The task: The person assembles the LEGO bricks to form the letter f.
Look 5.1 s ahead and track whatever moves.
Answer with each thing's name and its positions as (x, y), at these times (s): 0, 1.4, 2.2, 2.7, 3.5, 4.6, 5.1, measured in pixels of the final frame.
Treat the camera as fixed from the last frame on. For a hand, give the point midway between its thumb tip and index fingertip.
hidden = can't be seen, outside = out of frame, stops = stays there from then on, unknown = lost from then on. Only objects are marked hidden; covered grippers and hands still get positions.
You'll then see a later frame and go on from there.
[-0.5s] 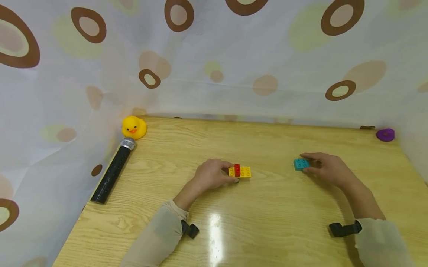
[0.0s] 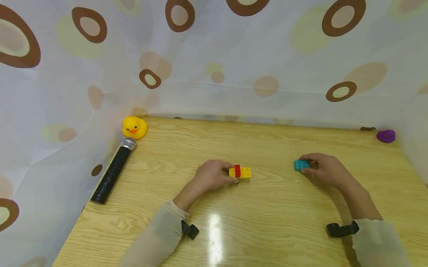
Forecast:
teal LEGO brick: (302, 165) (255, 158) (244, 165) stops
right hand: (300, 164) (258, 159) (246, 165) stops

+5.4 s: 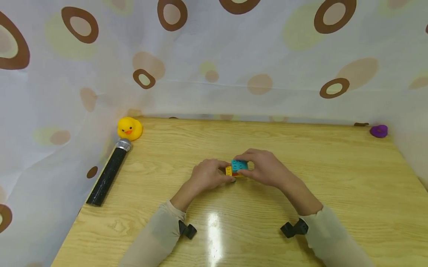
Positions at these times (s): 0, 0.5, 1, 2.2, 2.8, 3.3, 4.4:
teal LEGO brick: (239, 165) (241, 167) (239, 166) (240, 165) (243, 151) (253, 145) (246, 154)
yellow, red and green LEGO assembly: (231, 173) (232, 172) (231, 173) (230, 171) (239, 163) (247, 159) (244, 166)
left hand: (237, 170) (239, 174) (237, 172) (238, 170) (242, 159) (245, 153) (243, 163)
right hand: (240, 165) (244, 171) (239, 165) (238, 163) (250, 151) (260, 145) (258, 155)

